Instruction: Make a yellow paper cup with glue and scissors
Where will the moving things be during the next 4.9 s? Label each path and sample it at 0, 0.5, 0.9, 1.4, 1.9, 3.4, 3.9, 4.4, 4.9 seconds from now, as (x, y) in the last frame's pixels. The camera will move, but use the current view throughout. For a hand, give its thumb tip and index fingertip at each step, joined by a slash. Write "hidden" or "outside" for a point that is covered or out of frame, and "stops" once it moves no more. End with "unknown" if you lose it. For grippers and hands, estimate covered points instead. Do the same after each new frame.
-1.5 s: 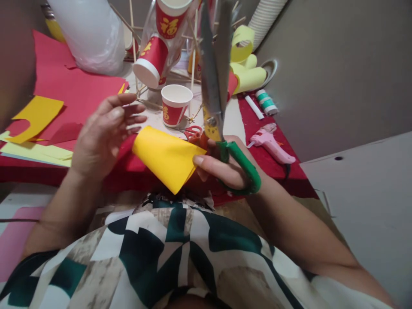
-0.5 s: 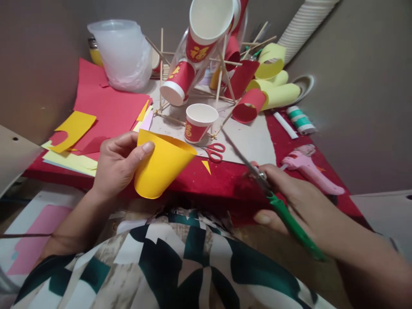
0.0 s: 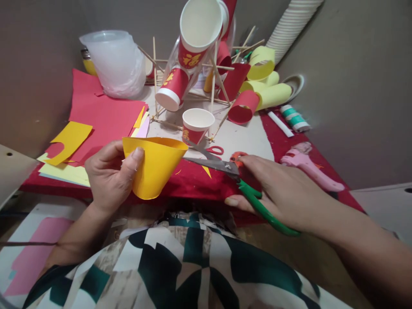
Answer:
yellow paper cup: (154, 167) (180, 178) (180, 178) (182, 184) (177, 180) (163, 185) stops
large scissors with green and orange handles: (230, 168) (239, 140) (235, 139) (237, 140) (254, 143) (225, 184) (226, 186) (225, 187) (226, 189)
left hand: (140, 149)/(141, 148) (182, 156)/(178, 159) (184, 156)/(178, 160) (184, 169)/(189, 166) (177, 167)/(180, 168) (162, 172)/(161, 172) (165, 172)/(161, 171) (167, 173)/(162, 171) (168, 175)/(164, 174)
right hand: (221, 195)/(237, 178) (197, 168)/(209, 156) (196, 168)/(206, 158) (200, 167)/(208, 158) (218, 172)/(226, 164) (224, 211)/(222, 186) (221, 212)/(222, 187) (220, 211)/(229, 197) (221, 210)/(229, 197)

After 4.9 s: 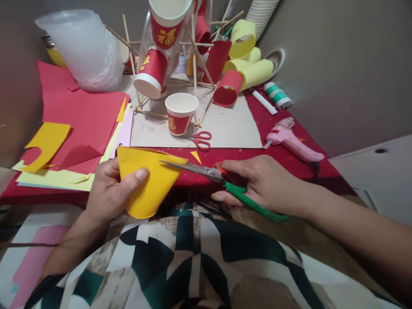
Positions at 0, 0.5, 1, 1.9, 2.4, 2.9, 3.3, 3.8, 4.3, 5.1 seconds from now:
yellow paper cup: (149, 181) (148, 181) (153, 182) (157, 183) (167, 188) (167, 187) (173, 186) (171, 152) (176, 156) (177, 159)
large scissors with green and orange handles: (214, 174) (214, 174) (212, 172) (215, 176) (216, 177) (214, 178) (212, 174) (203, 140) (204, 141) (203, 146)
thin yellow paper strip: hidden (175, 160) (179, 161) (183, 163) (193, 166) (189, 163) (194, 161) (186, 126) (192, 126) (188, 130)
left hand: (151, 167)/(149, 167) (151, 168)/(149, 168) (155, 172)/(158, 168) (161, 174)/(164, 170) (172, 181)/(178, 171) (170, 179)/(176, 171) (178, 179)/(183, 168) (179, 139)/(179, 139) (186, 147)/(188, 148) (185, 151)/(185, 155)
right hand: (210, 195)/(219, 181) (214, 197)/(224, 184) (214, 197)/(219, 177) (216, 199)/(223, 182) (213, 198)/(218, 178) (218, 202)/(226, 188) (212, 197)/(220, 179) (198, 158)/(207, 153) (203, 160)/(210, 148) (201, 160)/(209, 153)

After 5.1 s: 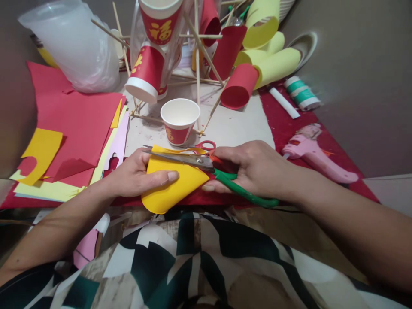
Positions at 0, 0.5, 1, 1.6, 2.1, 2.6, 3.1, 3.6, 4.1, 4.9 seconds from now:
yellow paper cup: (171, 182) (167, 185) (144, 171) (144, 161) (142, 167) (124, 167) (142, 169) (91, 204) stops
large scissors with green and orange handles: (203, 161) (210, 156) (249, 142) (271, 182) stops
thin yellow paper strip: (183, 151) (175, 156) (175, 162) (175, 169) (170, 158) (168, 152) (165, 139) (137, 175) (119, 190) (124, 189)
left hand: (179, 176)/(180, 178) (177, 180)/(180, 179) (141, 185)/(147, 127) (169, 187)/(148, 138) (155, 200)/(152, 141) (145, 186)/(124, 152) (159, 196)/(136, 145) (96, 201)/(31, 154) (110, 184)/(100, 177) (120, 193)/(117, 193)
right hand: (199, 183)/(211, 167) (211, 182)/(229, 168) (255, 158)/(265, 145) (208, 191)/(194, 147) (158, 191)/(158, 184) (180, 163)/(184, 162) (185, 155)/(185, 160) (161, 195)/(171, 197) (136, 199)/(126, 179) (133, 191)/(122, 197)

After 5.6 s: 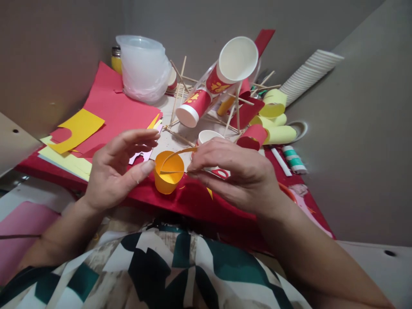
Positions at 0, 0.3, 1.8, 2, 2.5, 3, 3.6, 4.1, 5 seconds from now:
yellow paper cup: (169, 173) (164, 171) (167, 170) (168, 171) (173, 173) (177, 175) (179, 177) (177, 170) (172, 166)
thin yellow paper strip: (175, 159) (164, 160) (163, 162) (166, 163) (184, 150) (193, 161) hidden hidden (200, 173)
yellow paper piece with writing and a round cutout: (80, 129) (80, 129) (80, 129) (80, 129) (80, 129) (80, 129) (80, 129) (80, 129) (91, 102)
left hand: (158, 166)/(158, 135) (150, 164)/(159, 140) (168, 191)/(170, 149) (169, 189)/(172, 156) (170, 188)/(170, 146) (171, 194)/(172, 179) (176, 192)/(172, 187) (131, 135)/(128, 123) (66, 77)/(57, 72)
right hand: (192, 174)/(188, 181) (181, 170)/(179, 171) (173, 164)/(176, 169) (177, 168)/(179, 172) (194, 158)/(195, 162) (198, 165)/(197, 168) (191, 190)/(188, 188) (187, 183)/(188, 186) (188, 178)/(177, 162)

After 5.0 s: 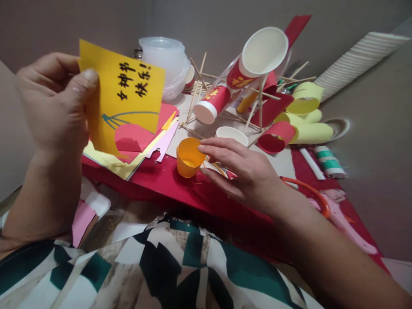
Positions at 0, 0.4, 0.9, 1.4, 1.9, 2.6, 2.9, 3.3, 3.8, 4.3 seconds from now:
yellow paper cup: (190, 157) (193, 156) (197, 154) (193, 154) (197, 154) (224, 149) (227, 145) (221, 145) (225, 134) (228, 133)
yellow paper piece with writing and a round cutout: (122, 96) (192, 179) (193, 219) (264, 216) (245, 194) (236, 200) stops
red paper cup with gold character: (231, 137) (231, 137) (231, 137) (231, 137) (231, 137) (231, 137) (231, 137) (231, 137) (289, 129) (299, 147)
left hand: (102, 76)/(96, 72) (185, 153)/(172, 145) (194, 185)/(200, 182) (190, 180)/(194, 143) (201, 172)/(205, 117) (229, 174)/(245, 102) (228, 167)/(255, 97) (217, 168)/(244, 97) (223, 153)/(257, 91) (231, 154)/(249, 100)
right hand: (205, 169)/(195, 153) (224, 165)/(222, 161) (211, 191)/(212, 188) (270, 175)/(264, 174) (254, 168)/(249, 161) (237, 175)/(266, 116) (222, 160)/(237, 112) (246, 148)/(253, 116) (300, 132)/(294, 141) (304, 149)/(300, 146)

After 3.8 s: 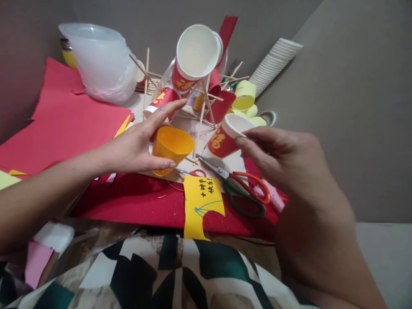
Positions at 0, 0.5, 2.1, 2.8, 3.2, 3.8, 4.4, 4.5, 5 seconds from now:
yellow paper cup: (172, 150) (178, 146) (166, 138) (161, 142) stops
thin yellow paper strip: (175, 184) (175, 184) (178, 176) (180, 169) (184, 182) (170, 188) (181, 189) (180, 189) (178, 185)
yellow paper piece with writing and a round cutout: (201, 203) (201, 203) (210, 177) (208, 174) stops
red paper cup with gold character: (230, 136) (242, 146) (237, 150) stops
left hand: (174, 170)/(194, 104) (184, 167)/(191, 110) (169, 157)/(161, 95) (163, 158)/(165, 112) (161, 159)/(165, 118) (178, 193)/(183, 191) (180, 192)/(183, 191) (180, 193)/(185, 192) (176, 184)/(176, 188)
right hand: (237, 140)/(235, 147) (246, 148)/(243, 145) (192, 178)/(192, 175) (186, 181)/(189, 187) (194, 185)/(198, 191) (183, 194)/(186, 197) (186, 194)/(183, 192) (185, 195)/(183, 193) (207, 185)/(205, 171)

